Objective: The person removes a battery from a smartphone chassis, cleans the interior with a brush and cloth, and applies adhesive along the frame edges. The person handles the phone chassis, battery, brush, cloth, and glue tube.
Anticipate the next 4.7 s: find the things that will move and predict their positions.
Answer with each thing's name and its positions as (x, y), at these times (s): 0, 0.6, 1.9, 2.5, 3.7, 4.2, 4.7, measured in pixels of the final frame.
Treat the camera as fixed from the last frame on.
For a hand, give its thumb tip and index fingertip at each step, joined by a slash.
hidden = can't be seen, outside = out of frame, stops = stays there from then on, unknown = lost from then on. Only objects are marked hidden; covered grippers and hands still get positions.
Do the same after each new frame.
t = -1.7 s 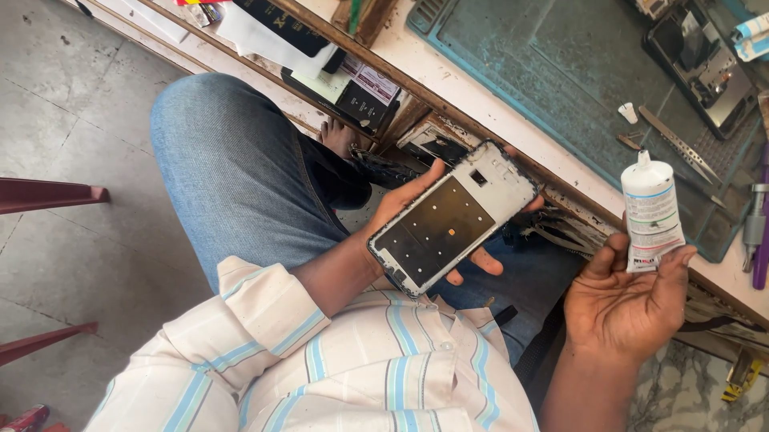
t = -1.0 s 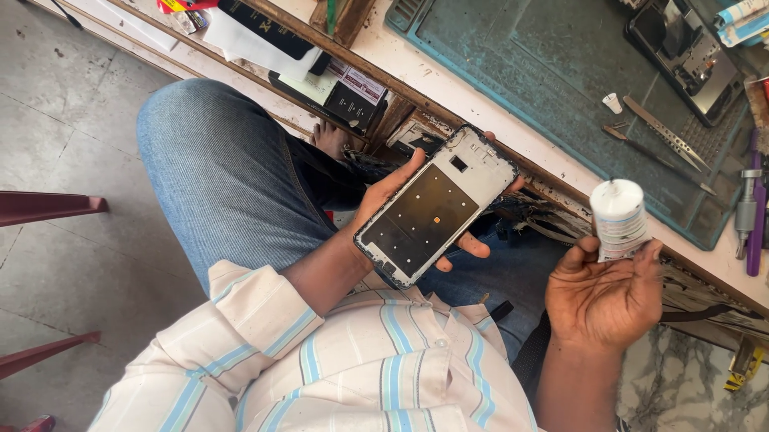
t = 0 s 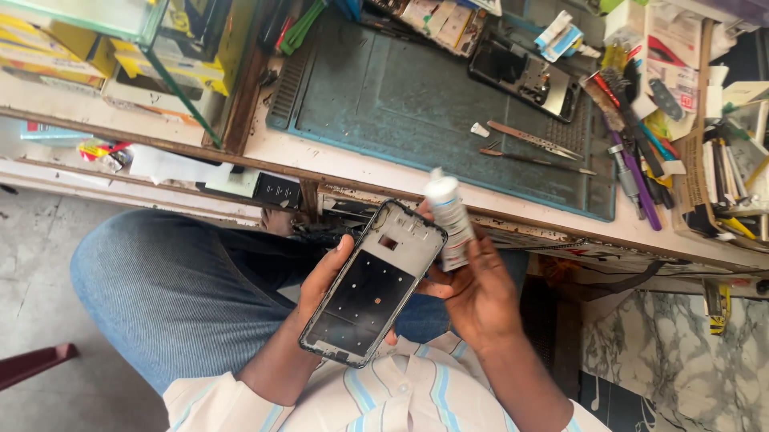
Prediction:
white glue tube: (451, 222) (426, 241) (429, 264) (421, 254) (457, 272) stops
small white glue cap: (479, 130) (479, 130) (470, 180) (472, 257) hidden hidden hidden
left hand: (345, 233)/(410, 241) (348, 236)/(417, 248) (354, 233)/(423, 237) (334, 232)/(404, 231) (329, 234)/(396, 232) (330, 238)/(396, 234) (333, 239)/(391, 228)
right hand: (475, 244)/(459, 225) (446, 266)/(438, 255) (469, 183)/(461, 171) (472, 254)/(455, 265) (486, 290)/(467, 299) (494, 294)/(475, 304) (490, 295)/(471, 305)

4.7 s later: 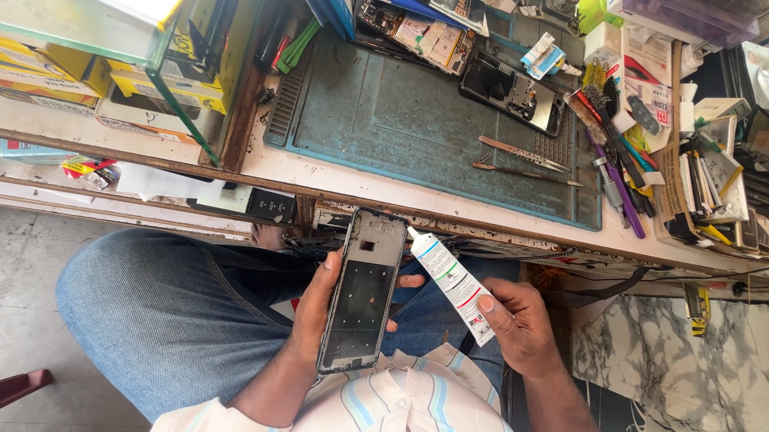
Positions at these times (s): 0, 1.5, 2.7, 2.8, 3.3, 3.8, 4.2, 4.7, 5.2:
gray and black phone chassis: (362, 292) (349, 285) (369, 314) (369, 317) (372, 324) stops
white glue tube: (453, 284) (484, 249) (433, 287) (433, 290) (437, 296) (438, 298) (437, 297) (438, 304) (439, 309)
small white glue cap: hidden hidden (474, 193) (461, 189) (447, 202) (447, 205) (447, 207) stops
left hand: (331, 252)/(387, 238) (317, 234)/(386, 220) (357, 255)/(429, 272) (353, 259)/(422, 271) (358, 265)/(426, 281) (359, 264)/(428, 282) (358, 265)/(427, 281) (358, 264)/(429, 281) (360, 265)/(432, 290)
right hand: (484, 301)/(466, 311) (511, 276)/(483, 267) (472, 200)/(470, 181) (463, 200)/(461, 176) (451, 209)/(446, 190) (453, 213)/(445, 194) (453, 212)/(445, 197) (454, 213)/(445, 196) (459, 217)/(444, 199)

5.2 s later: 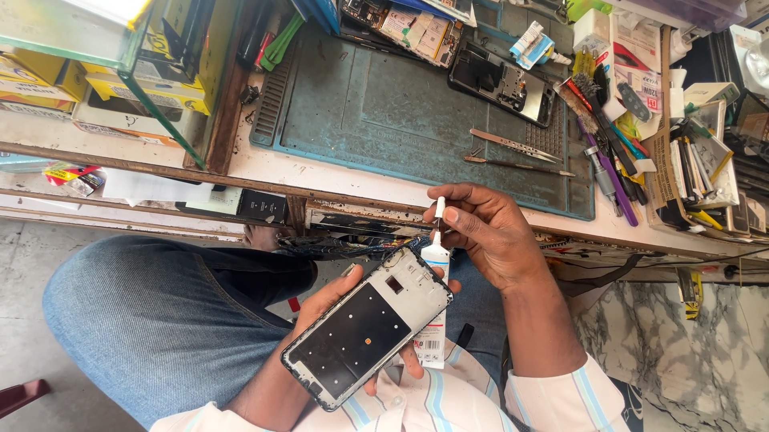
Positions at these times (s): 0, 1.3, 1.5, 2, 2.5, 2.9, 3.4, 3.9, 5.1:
left hand: (352, 265)/(425, 287) (351, 268)/(421, 291) (350, 271)/(420, 293) (349, 272)/(418, 299) (348, 270)/(417, 304) (350, 272)/(415, 315) stops

